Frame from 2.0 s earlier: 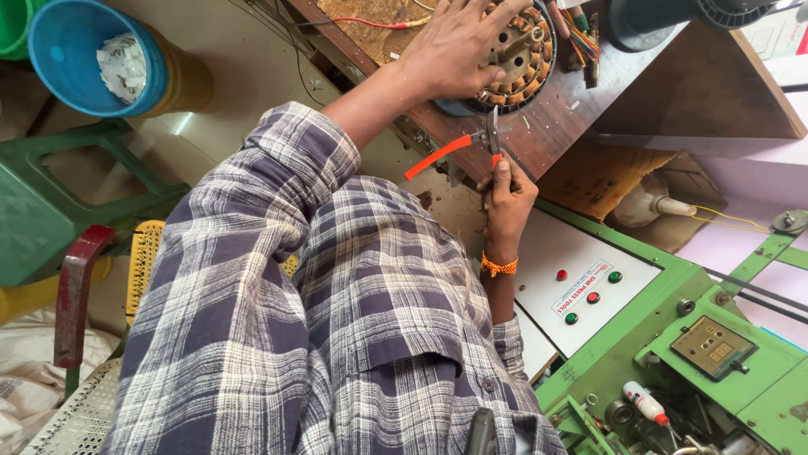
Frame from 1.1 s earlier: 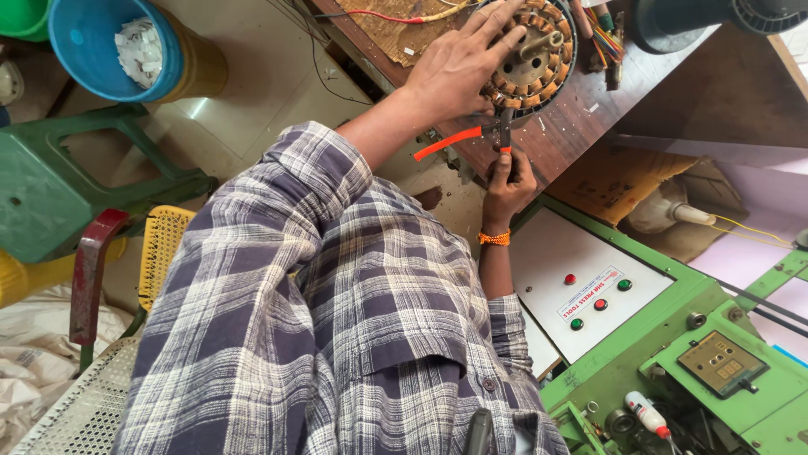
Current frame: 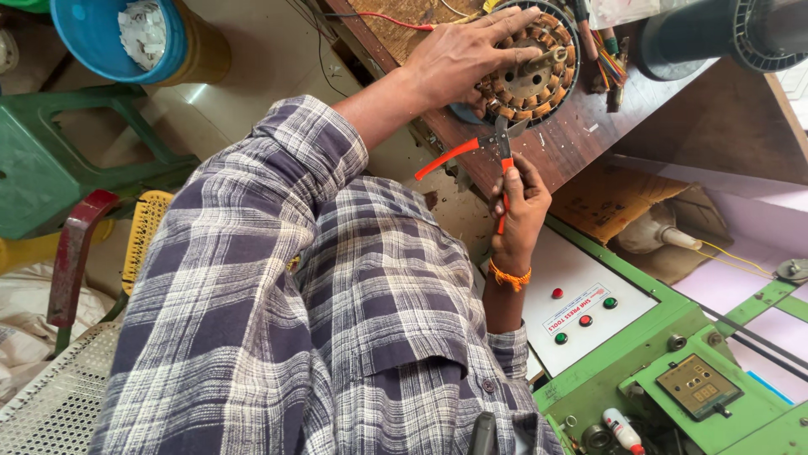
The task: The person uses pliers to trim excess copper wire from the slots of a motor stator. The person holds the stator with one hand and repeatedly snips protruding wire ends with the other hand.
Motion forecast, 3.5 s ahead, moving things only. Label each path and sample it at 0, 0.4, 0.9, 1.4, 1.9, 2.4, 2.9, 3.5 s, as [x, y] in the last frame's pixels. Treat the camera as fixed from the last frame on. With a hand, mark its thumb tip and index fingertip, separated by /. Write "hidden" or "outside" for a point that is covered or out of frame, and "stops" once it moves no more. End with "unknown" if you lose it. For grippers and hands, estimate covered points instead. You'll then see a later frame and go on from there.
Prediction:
orange-handled cutting pliers: [497, 148] [496, 145] [499, 142] [506, 135] [505, 143] [497, 141] [495, 137] [517, 189]
left hand: [470, 103]/[539, 51] [472, 102]/[540, 51] [474, 96]/[543, 45] [462, 92]/[488, 35] [450, 213]/[448, 207] [504, 67]/outside [502, 52]/outside [499, 121]/[515, 92]
right hand: [513, 169]/[510, 155] [503, 170]/[506, 151] [512, 168]/[513, 151] [525, 170]/[519, 149] [506, 175]/[481, 156] [496, 160]/[460, 155] [478, 156]/[455, 158] [498, 203]/[481, 197]

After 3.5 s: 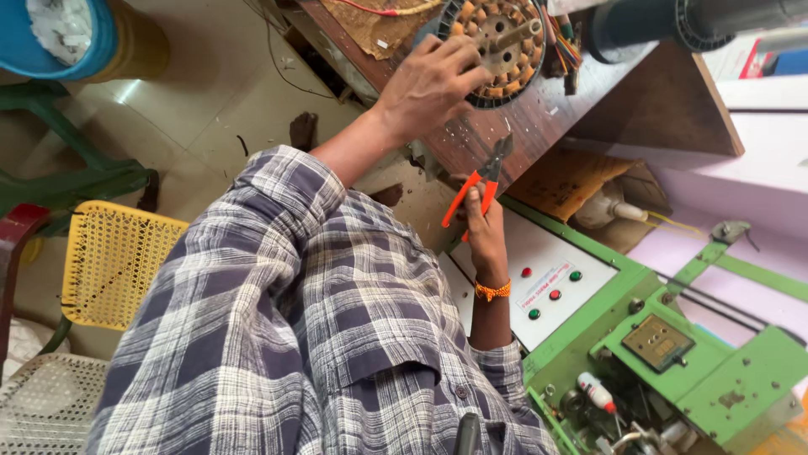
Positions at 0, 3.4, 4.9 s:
orange-handled cutting pliers: [489, 173] [472, 124] [480, 153]
right hand: [473, 188]/[454, 183] [493, 153]/[485, 137] [470, 158]/[475, 158]

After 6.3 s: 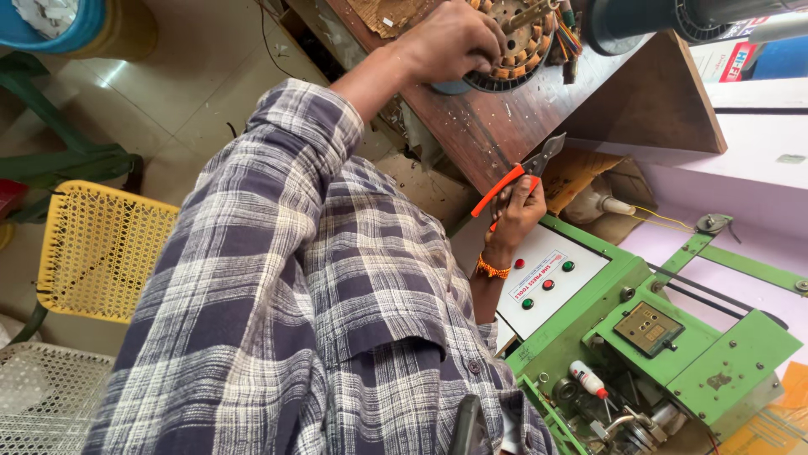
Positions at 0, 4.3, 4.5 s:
orange-handled cutting pliers: [528, 172] [471, 108] [470, 105]
left hand: [496, 60]/[500, 57] outside unknown
right hand: [530, 176]/[514, 168] [481, 129]/[466, 130] [479, 131]/[463, 128]

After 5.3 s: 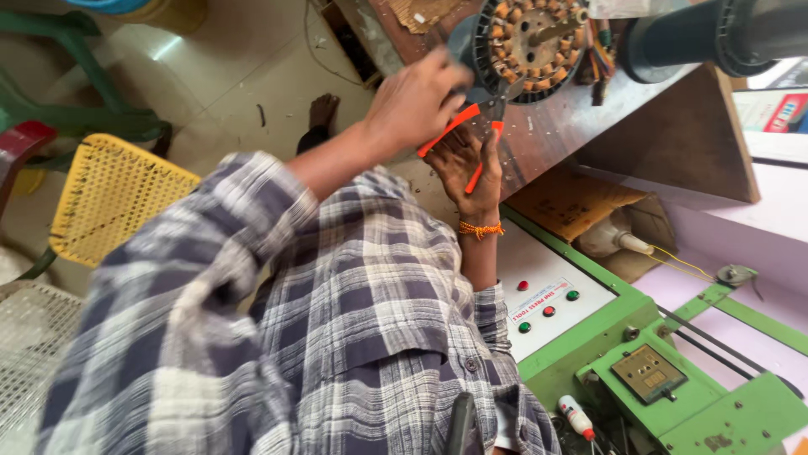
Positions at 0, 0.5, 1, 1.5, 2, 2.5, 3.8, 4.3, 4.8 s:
orange-handled cutting pliers: [489, 116] [483, 114] [492, 155] [493, 177] [503, 168] [573, 178] [504, 135] [499, 130] [501, 128]
left hand: [460, 102]/[460, 84] [480, 80]/[503, 7] [489, 72]/[517, 52] [496, 69]/[507, 74] [510, 82]/[530, 63] [538, 179]/[541, 192] [484, 76]/[512, 67] [495, 90]/[508, 84] [490, 86]/[502, 81]
right hand: [499, 130]/[450, 117] [468, 124]/[447, 136] [478, 161]/[472, 158] [474, 182]/[464, 183] [508, 182]/[492, 184] [575, 189]/[576, 170] [518, 151]/[515, 135] [507, 147]/[492, 141] [512, 149]/[502, 143]

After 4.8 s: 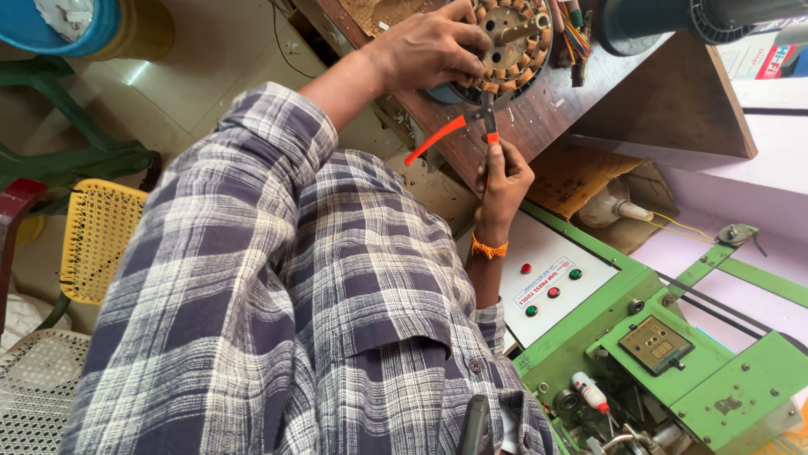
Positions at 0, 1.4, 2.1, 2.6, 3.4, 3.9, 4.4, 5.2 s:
orange-handled cutting pliers: [482, 124] [469, 110] [479, 115] [521, 187] [502, 191] [523, 188] [546, 157] [496, 134]
copper-wound motor stator: [504, 39] [508, 24] [515, 24] [511, 43] stops
left hand: [466, 86]/[477, 79] [485, 12]/outside [502, 33]/outside [480, 96]/[493, 88] [491, 81]/[506, 78] [504, 121]/[502, 110] [532, 151]/[537, 175] [497, 23]/outside
right hand: [496, 145]/[486, 139] [476, 127]/[431, 115] [466, 128]/[452, 129] [502, 189]/[489, 181] [488, 196]/[483, 195] [530, 201]/[514, 194] [555, 163]/[539, 156] [510, 155]/[503, 140]

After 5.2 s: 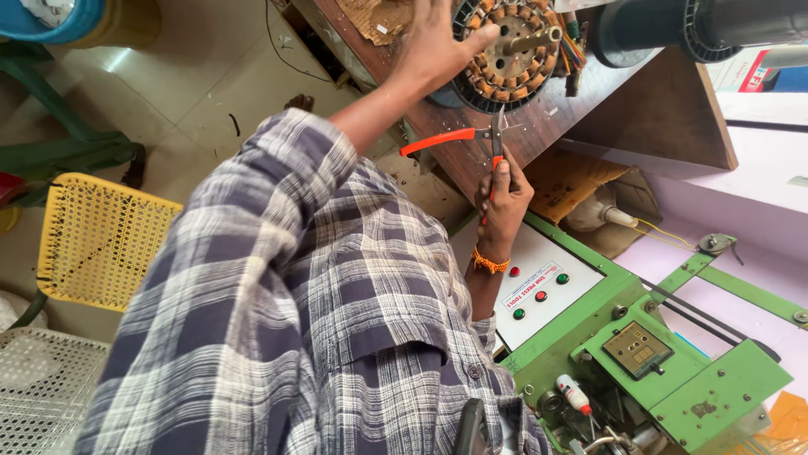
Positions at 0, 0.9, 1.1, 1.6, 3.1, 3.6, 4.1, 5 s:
orange-handled cutting pliers: [490, 140] [478, 125] [479, 125] [489, 119] [464, 117] [472, 116] [470, 120] [481, 199]
left hand: [494, 31]/outside [503, 63]/outside [503, 59]/outside [495, 40]/outside [475, 25]/outside [493, 17]/outside [495, 13]/outside [480, 84]/[490, 79]
right hand: [503, 163]/[496, 147] [481, 144]/[481, 134] [483, 143]/[479, 136] [500, 142]/[487, 132] [476, 152]/[438, 112] [465, 143]/[427, 115] [454, 139]/[429, 142] [459, 208]/[450, 200]

